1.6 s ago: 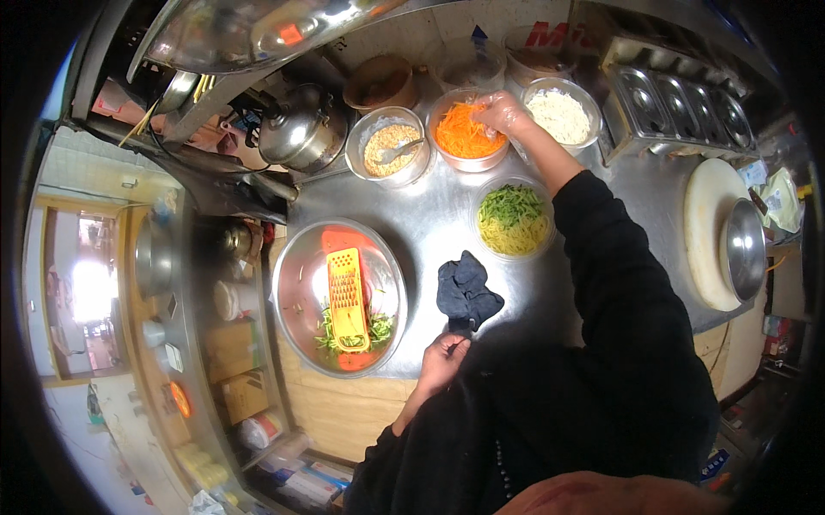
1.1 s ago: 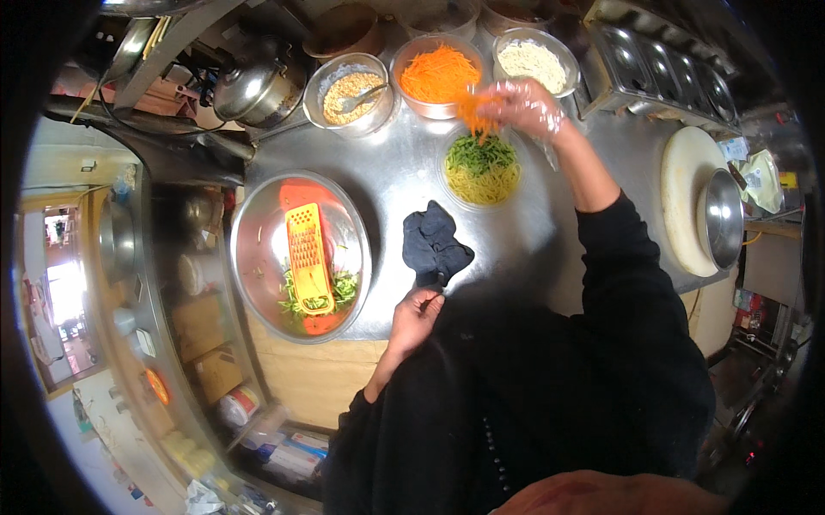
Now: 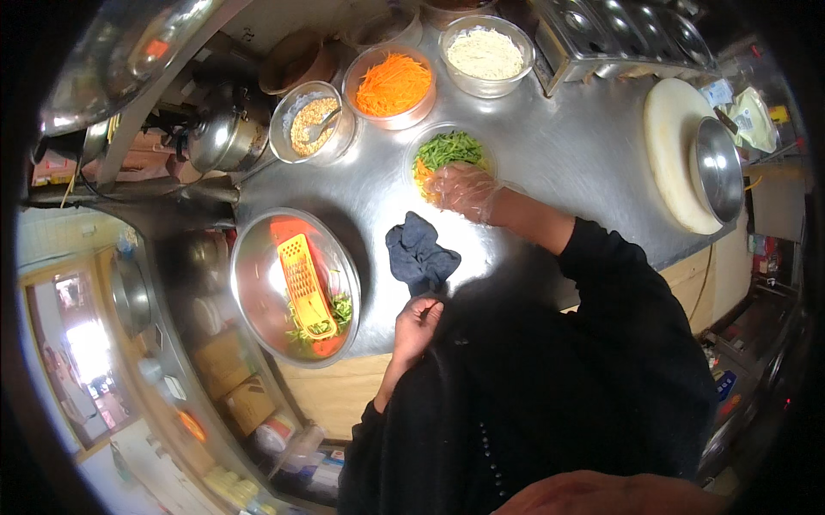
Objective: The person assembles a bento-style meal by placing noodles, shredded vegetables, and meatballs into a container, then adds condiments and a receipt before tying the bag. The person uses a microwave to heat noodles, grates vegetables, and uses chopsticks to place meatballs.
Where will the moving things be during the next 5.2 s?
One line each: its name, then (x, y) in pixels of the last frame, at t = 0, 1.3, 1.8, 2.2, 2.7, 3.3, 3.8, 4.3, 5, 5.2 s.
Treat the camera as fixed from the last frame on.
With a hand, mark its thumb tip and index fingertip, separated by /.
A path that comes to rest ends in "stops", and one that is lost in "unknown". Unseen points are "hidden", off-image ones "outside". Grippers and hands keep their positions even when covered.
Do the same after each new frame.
handful of bean sprouts: hidden (488, 57) (498, 43) (505, 43) (468, 163) (472, 166) (463, 169) stops
right hand: (444, 203)/(429, 199) (497, 60)/(492, 52) (499, 39)/(504, 31) (510, 45)/(510, 32) (485, 163)/(471, 152) (488, 151)/(478, 136) (468, 180)/(462, 162) (485, 157)/(471, 135) (486, 53)/(487, 51) (496, 43)/(499, 40)

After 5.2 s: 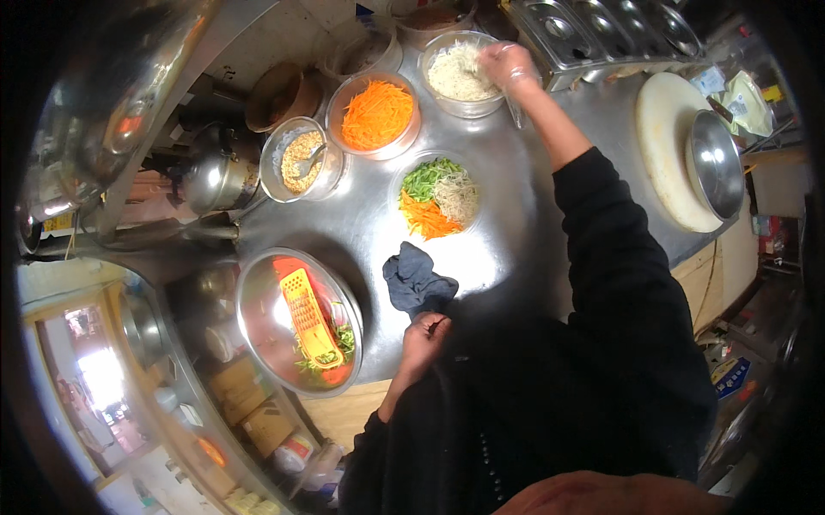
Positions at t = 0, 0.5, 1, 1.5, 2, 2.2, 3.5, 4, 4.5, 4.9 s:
clear takeout bowl of noodles: (437, 196) (437, 196) (437, 196) (437, 196) (437, 196) (437, 196) (437, 196) (430, 206) (397, 223) (388, 221)
small pinch of bean sprouts: (472, 59) (476, 58) (460, 187) hidden hidden hidden hidden hidden hidden hidden
left hand: (448, 321)/(445, 319) (448, 323)/(445, 321) (449, 322)/(446, 319) (448, 323)/(446, 321) (448, 322)/(444, 319) (450, 321)/(446, 319) (419, 243)/(426, 249) (421, 224)/(425, 232) (396, 260)/(398, 265) (389, 258)/(393, 264)
right hand: (477, 59)/(479, 55) (480, 54)/(484, 49) (475, 180)/(459, 168) (468, 175)/(451, 161) (439, 156)/(435, 150) (441, 173)/(434, 162) (440, 135)/(440, 134) (325, 140)/(329, 124) (321, 129)/(324, 127) (318, 135)/(327, 132)

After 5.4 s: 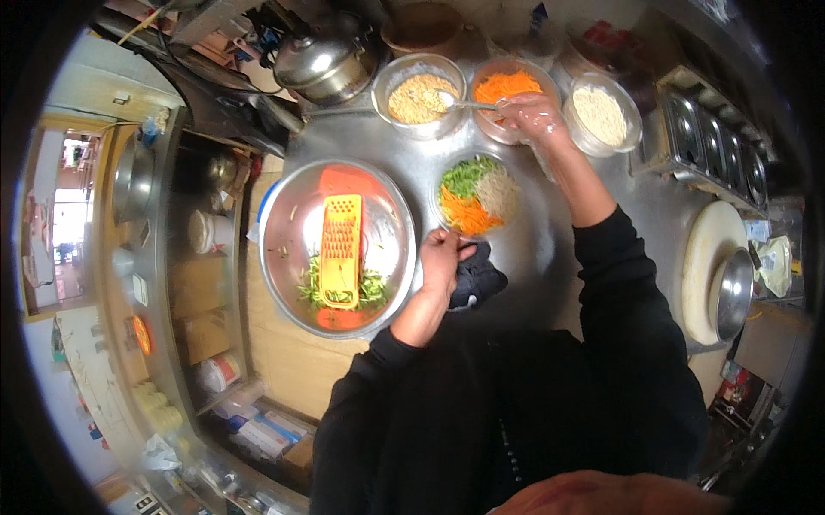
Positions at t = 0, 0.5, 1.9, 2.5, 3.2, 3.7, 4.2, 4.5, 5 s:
clear takeout bowl of noodles: (477, 194) (476, 194) (478, 197) (498, 169) (246, 256) (227, 400) (239, 454) (240, 473) (246, 482)
metal spoon: (467, 103) (501, 181) (419, 106) hidden hidden hidden hidden hidden hidden
left hand: (453, 230)/(454, 235) (452, 228)/(454, 236) (286, 251)/(292, 250) (358, 306)/(344, 299) (298, 428)/(287, 430) (303, 474)/(299, 482) (293, 494)/(292, 501) (280, 497)/(277, 499) (286, 492)/(286, 492)
right hand: (502, 112)/(499, 116) (537, 209)/(533, 199) (522, 228)/(510, 212) (524, 192)/(515, 186) (276, 281)/(279, 273) (231, 400)/(228, 395) (233, 448)/(234, 448) (234, 469)/(236, 469) (238, 478)/(241, 476)

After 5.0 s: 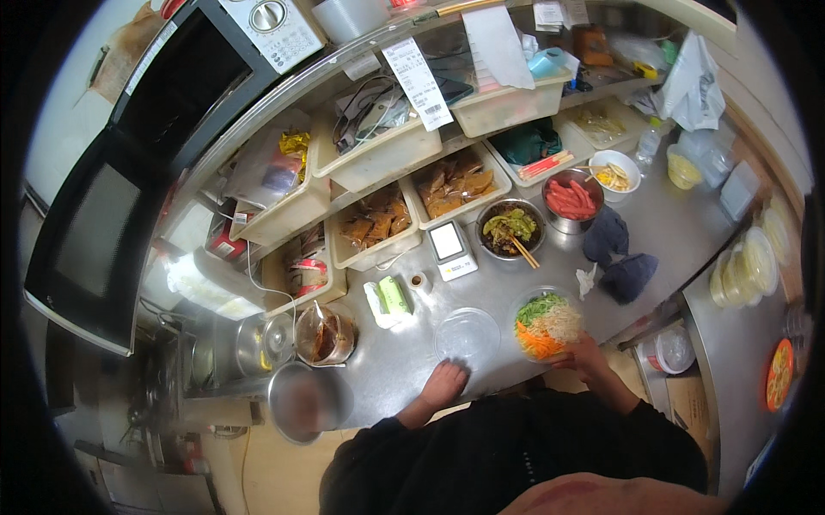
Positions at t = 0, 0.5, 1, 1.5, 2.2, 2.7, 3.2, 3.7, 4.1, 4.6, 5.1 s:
clear takeout bowl of noodles: (547, 324) (501, 320) (474, 322) stops
clear round plastic lid: (467, 337) (445, 373) (435, 344) (473, 324) (418, 362) stops
pair of wooden chopsticks: (607, 175) (607, 175) (607, 175) (607, 175) (607, 175) (607, 175) (607, 175) (607, 175) (600, 172) (580, 169) (553, 165)
left hand: (465, 382)/(466, 373) (442, 417)/(439, 409) (407, 367)/(406, 371) (442, 342)/(436, 347) (391, 354)/(392, 357) (440, 379)/(438, 375) (424, 400)/(415, 397) (430, 400)/(425, 399) (434, 402)/(429, 399) (458, 400)/(453, 399) (418, 414)/(414, 414)
right hand: (563, 345)/(562, 330) (523, 330)/(516, 316) (502, 318)/(507, 313) (497, 298)/(499, 298) (494, 311)/(490, 303) (510, 288)/(505, 284) (507, 294)/(515, 293) (585, 222)/(587, 218) (589, 181)/(594, 168) (597, 167)/(594, 160) (555, 172)/(557, 159)

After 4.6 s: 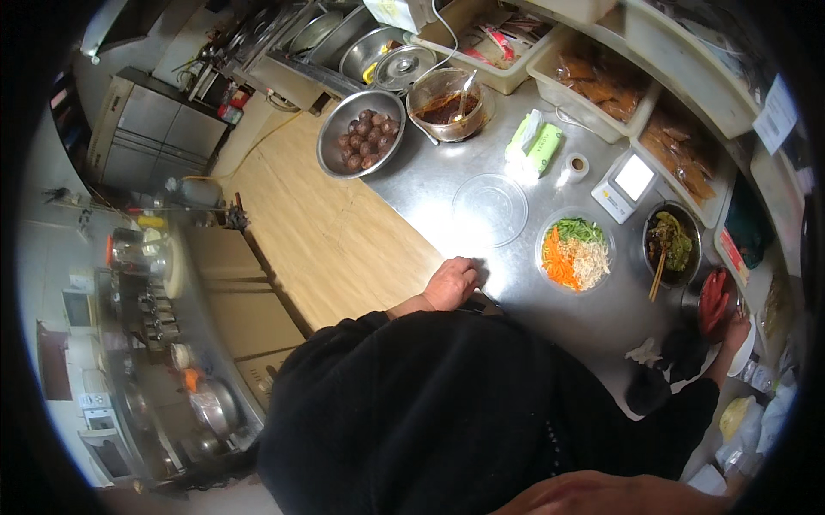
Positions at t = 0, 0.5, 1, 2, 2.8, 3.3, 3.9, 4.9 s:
pair of wooden chopsticks: (741, 307) (744, 280) (387, 128) (393, 120) (405, 121) (575, 250) (588, 274) (662, 302)
brown meatball: hidden hidden (360, 126) (381, 125) (380, 115) (554, 202) (566, 232) (557, 234)
left hand: (478, 283)/(477, 278) (440, 252)/(437, 247) (374, 252)/(370, 252) (372, 292)/(367, 294) (371, 286)/(365, 295) (382, 262)/(373, 267) (397, 262)/(387, 266) (395, 263)/(388, 263)
right hand: (736, 311)/(742, 306) (742, 290)/(751, 284) (401, 133)/(398, 124) (399, 118)/(401, 118) (428, 117)/(428, 120) (602, 274)/(599, 265) (581, 271)/(585, 264) (645, 320)/(657, 313)

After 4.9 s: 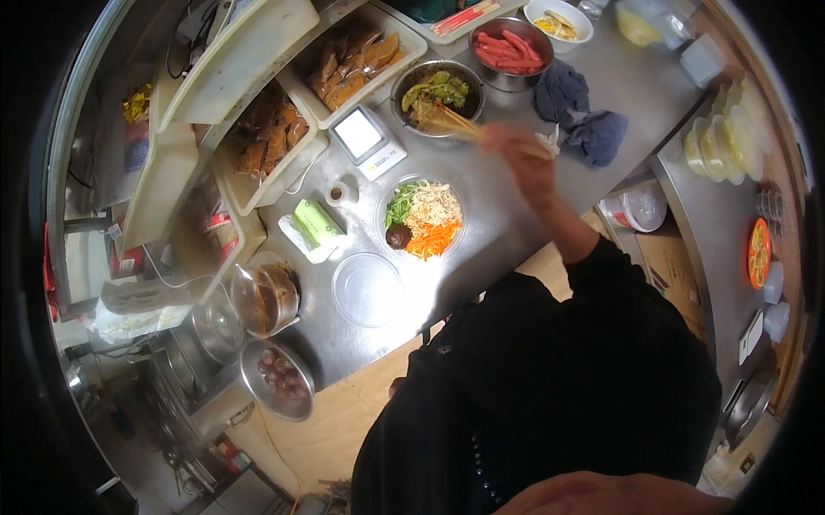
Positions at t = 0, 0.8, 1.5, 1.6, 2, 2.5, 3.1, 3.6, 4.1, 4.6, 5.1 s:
clear round plastic lid: (367, 288) (367, 288) (338, 316) (345, 305) (429, 230) (422, 218) (422, 218) (415, 219) (423, 220) stops
pair of wooden chopsticks: (483, 134) (561, 23) stops
left hand: (411, 373)/(410, 379) (423, 324)/(406, 313) (326, 364)/(330, 366) (331, 348)/(335, 350) (399, 246)/(394, 255) (377, 229)/(377, 237) (389, 229)/(369, 221) (457, 254)/(394, 210) (190, 290)/(197, 289) (145, 311)/(146, 314) (133, 317)/(136, 324)
right hand: (504, 152)/(499, 137) (568, 35)/(564, 26) (533, 155)/(529, 140) (509, 178)/(503, 163) (457, 188)/(454, 178) (437, 176)/(431, 171) (433, 187)/(420, 165) (423, 217)/(407, 179) (478, 180)/(482, 178) (478, 179)/(476, 166) (468, 185)/(465, 174)

